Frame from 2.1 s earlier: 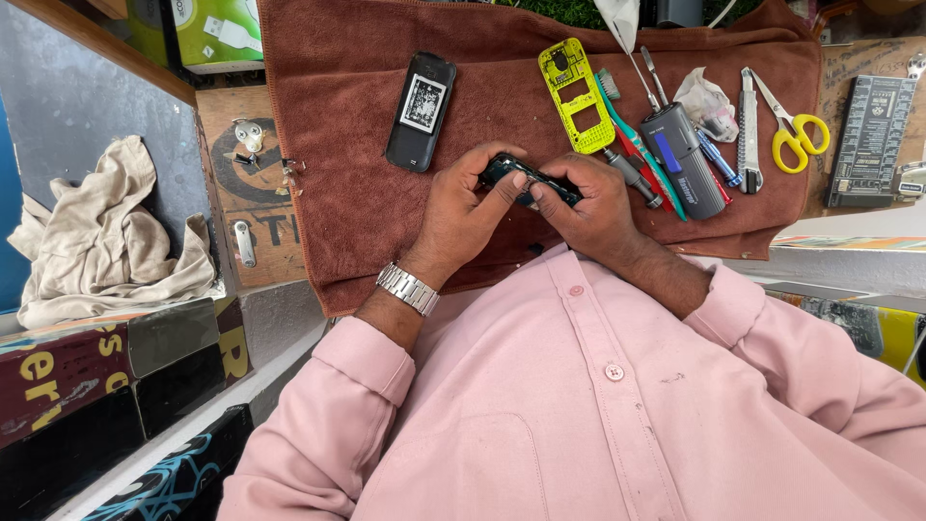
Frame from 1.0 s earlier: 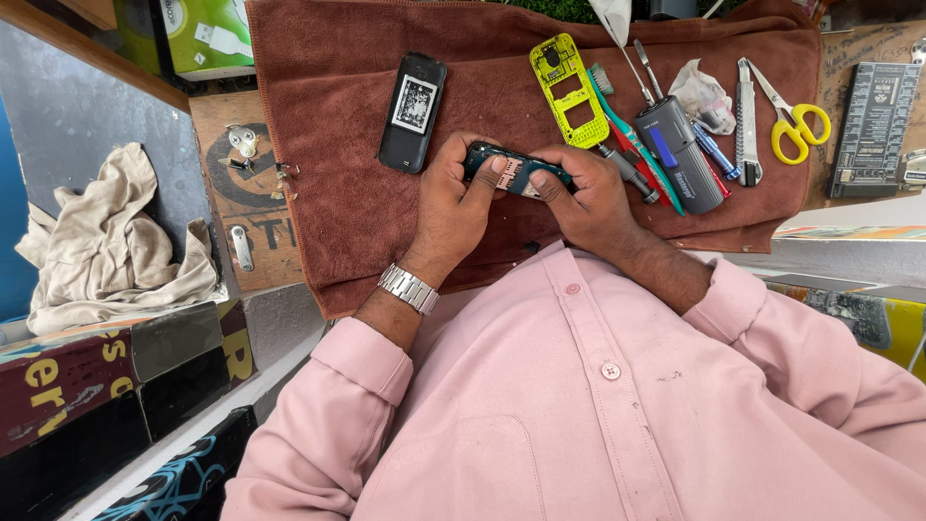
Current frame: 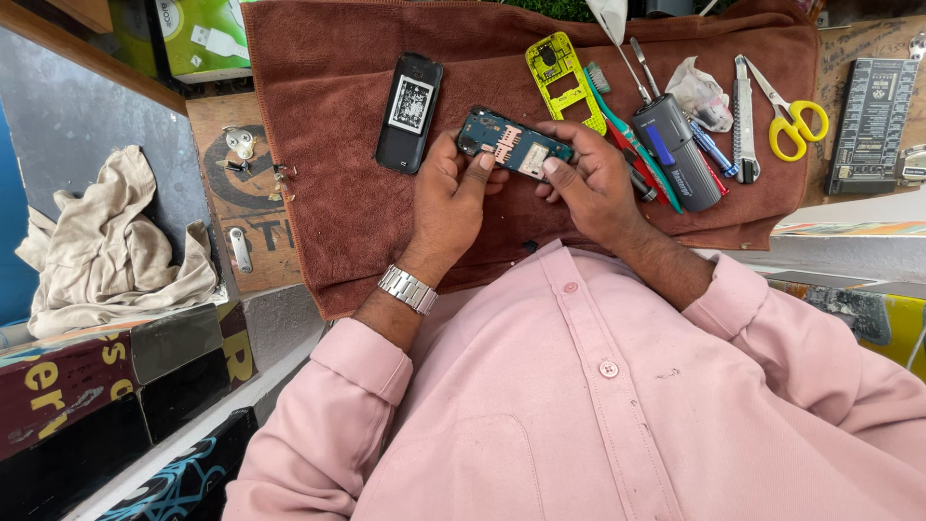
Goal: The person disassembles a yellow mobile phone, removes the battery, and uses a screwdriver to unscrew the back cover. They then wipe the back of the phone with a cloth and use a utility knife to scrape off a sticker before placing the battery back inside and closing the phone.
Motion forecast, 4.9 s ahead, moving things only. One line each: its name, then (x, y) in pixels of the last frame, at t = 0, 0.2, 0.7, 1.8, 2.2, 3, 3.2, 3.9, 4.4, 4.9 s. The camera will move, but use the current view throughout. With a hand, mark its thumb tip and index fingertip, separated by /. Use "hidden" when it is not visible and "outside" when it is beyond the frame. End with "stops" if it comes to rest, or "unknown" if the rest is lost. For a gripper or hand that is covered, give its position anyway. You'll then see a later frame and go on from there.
black phone body with blue circuit board: (514, 146) (513, 146) (514, 162) (523, 191) (524, 192) (524, 192) (524, 194) (526, 194) (523, 195) (532, 164)
left hand: (488, 153)/(488, 138) (486, 155)/(488, 137) (504, 166)/(486, 173) (525, 174)/(520, 163) (524, 174)/(523, 162) (525, 174)/(522, 163) (525, 176)/(523, 164) (526, 174)/(525, 160) (523, 173)/(527, 161) (528, 193)/(521, 169)
right hand: (549, 161)/(539, 133) (548, 160)/(540, 140) (552, 156)/(555, 123) (553, 161)/(557, 154) (560, 158)/(560, 148) (559, 161)/(562, 155) (556, 159)/(558, 158) (562, 158)/(543, 148) (556, 161)/(540, 152) (575, 141)/(562, 126)

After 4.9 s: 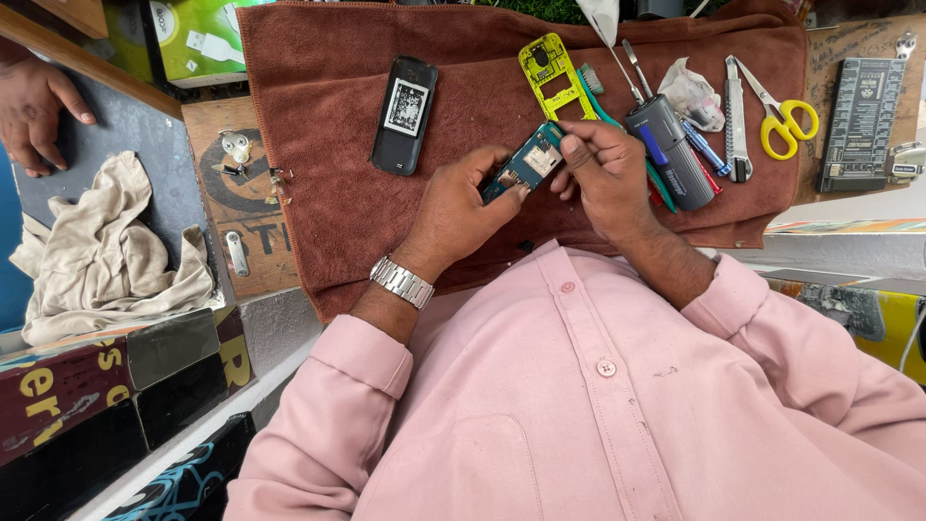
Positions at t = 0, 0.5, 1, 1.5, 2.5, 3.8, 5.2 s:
black phone body with blue circuit board: (525, 165) (492, 163) (486, 166) (492, 163) (496, 167) (521, 174) (540, 154)
yellow phone back housing: (558, 88) (558, 88) (547, 93) (551, 123) (510, 162) (522, 161) (540, 141)
left hand: (522, 194)/(514, 170) (488, 163)/(486, 157) (482, 153)/(487, 130) (490, 157)/(478, 120) (462, 162)/(479, 119) (515, 175)/(510, 134) (521, 168)/(514, 133)
right hand: (568, 141)/(555, 127) (583, 121)/(593, 110) (547, 143)/(576, 82) (547, 151)/(562, 115) (512, 196)/(526, 141) (542, 189)/(522, 153) (564, 157)/(566, 127)

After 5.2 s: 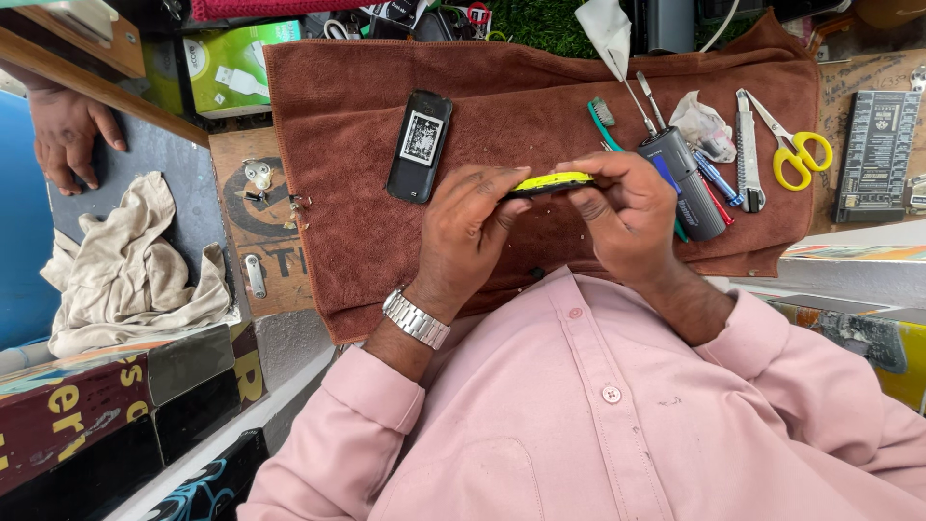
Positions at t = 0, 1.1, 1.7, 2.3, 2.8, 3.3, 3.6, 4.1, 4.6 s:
black phone body with blue circuit board: (550, 191) (544, 191) (547, 204) (541, 213) (531, 191) (539, 185) (540, 184) (537, 177) (542, 192)
yellow phone back housing: (550, 181) (544, 184) (545, 186) (542, 200) (530, 182) (540, 176) (541, 177) (535, 168) (536, 183)
left hand: (532, 205)/(525, 172) (535, 195)/(537, 175) (523, 207)/(528, 166) (537, 214)/(536, 178) (530, 200)/(527, 166) (533, 191)/(530, 173) (532, 188)/(529, 173) (499, 179)/(502, 157) (539, 207)/(541, 171)
right hand: (574, 195)/(576, 166) (550, 195)/(554, 176) (558, 206)/(564, 176) (555, 210)/(563, 176) (545, 198)/(546, 172) (553, 189)/(561, 171) (553, 187)/(562, 175) (572, 173)/(569, 152) (560, 199)/(565, 178)

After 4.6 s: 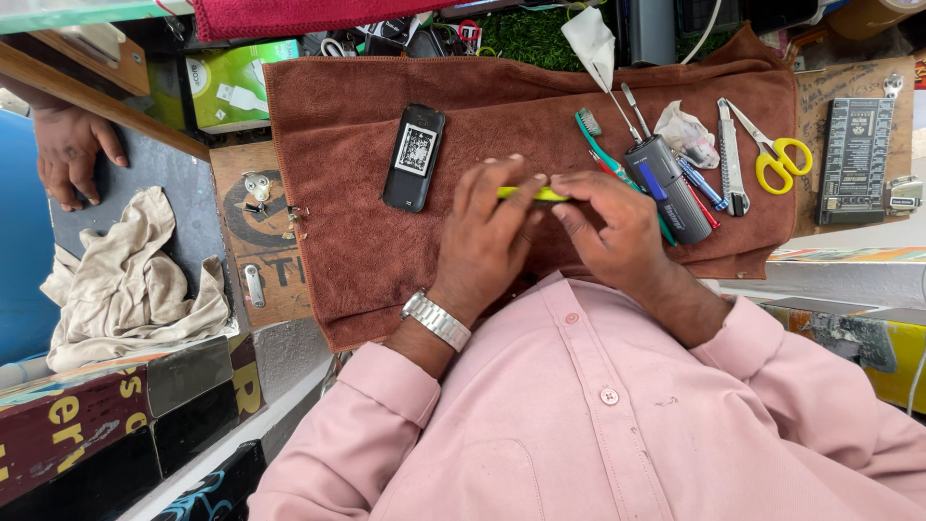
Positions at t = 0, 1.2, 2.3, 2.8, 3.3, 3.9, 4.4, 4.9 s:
black phone body with blue circuit board: (538, 201) (538, 214) (522, 215) (546, 212) (544, 216) (546, 196) (536, 207) (537, 205)
yellow phone back housing: (532, 192) (538, 205) (522, 203) (547, 205) (544, 211) (546, 185) (537, 199) (539, 198)
left hand: (536, 215)/(537, 180) (528, 218)/(532, 196) (486, 203)/(497, 188) (528, 214)/(527, 183) (528, 212)/(527, 201) (534, 219)/(530, 196) (529, 220)/(524, 199) (537, 214)/(530, 202)
right hand: (556, 208)/(561, 187) (556, 219)/(555, 190) (535, 228)/(540, 202) (548, 221)/(554, 200) (541, 221)/(543, 209) (555, 213)/(575, 151) (550, 208)/(549, 186) (554, 206)/(553, 186)

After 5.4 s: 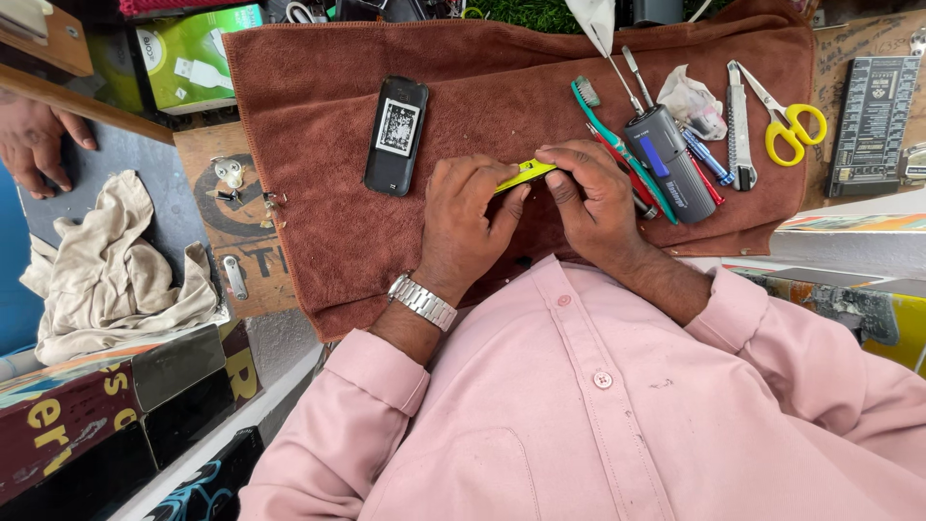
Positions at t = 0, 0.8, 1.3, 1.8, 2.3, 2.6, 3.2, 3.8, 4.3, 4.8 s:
black phone body with blue circuit board: (525, 181) (508, 187) (506, 194) (512, 185) (506, 176) hidden hidden hidden hidden hidden
yellow phone back housing: (525, 174) (499, 185) (497, 193) (508, 189) (504, 179) (476, 195) (450, 236) stops
grey precision screwdriver: (641, 204) (641, 204) (641, 204) (641, 204) (641, 204) (641, 204) (641, 204) (604, 216) (558, 173) (571, 177)
left hand: (525, 191)/(513, 173) (498, 206)/(470, 199) (505, 208)/(481, 189) (499, 199)/(473, 194) (487, 183)/(460, 155) (466, 162)/(464, 135) (447, 161)/(435, 148) (389, 191)/(375, 192) (391, 176)/(373, 174) (409, 153)/(400, 162)
right hand: (545, 175)/(540, 154) (521, 190)/(531, 155) (518, 191)/(524, 173) (526, 184)/(528, 165) (530, 196)/(523, 169) (498, 255)/(485, 189) (604, 222)/(615, 196) (622, 228)/(629, 201) (565, 160)/(577, 132) (582, 165)/(605, 133)

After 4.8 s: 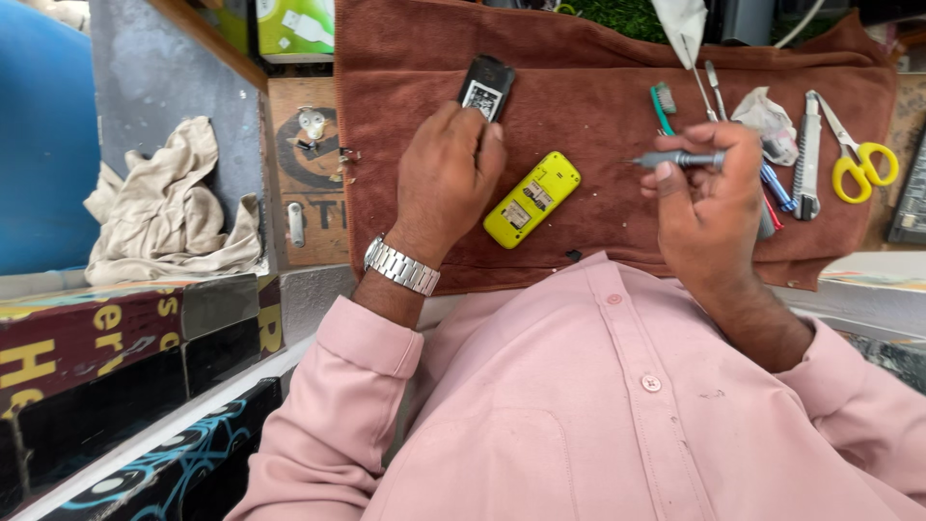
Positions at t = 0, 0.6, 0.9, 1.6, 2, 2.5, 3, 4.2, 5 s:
grey precision screwdriver: (676, 159) (641, 169) (635, 171) (639, 171) (633, 174) (629, 173) (602, 158) (552, 150) (552, 151)
left hand: (492, 128)/(479, 137) (566, 186)/(558, 168) (561, 186)/(552, 172) (553, 192)/(561, 167) (561, 189)/(553, 173) (559, 191)/(553, 174) (530, 166)/(517, 143) (465, 150)/(457, 146) (469, 147)/(460, 141)
right hand: (661, 164)/(691, 134) (624, 179)/(654, 143) (622, 184)/(644, 146) (629, 179)/(655, 145) (622, 186)/(643, 146) (611, 179)/(634, 148) (591, 169)/(601, 144) (566, 137)/(550, 106) (555, 139)/(566, 127)

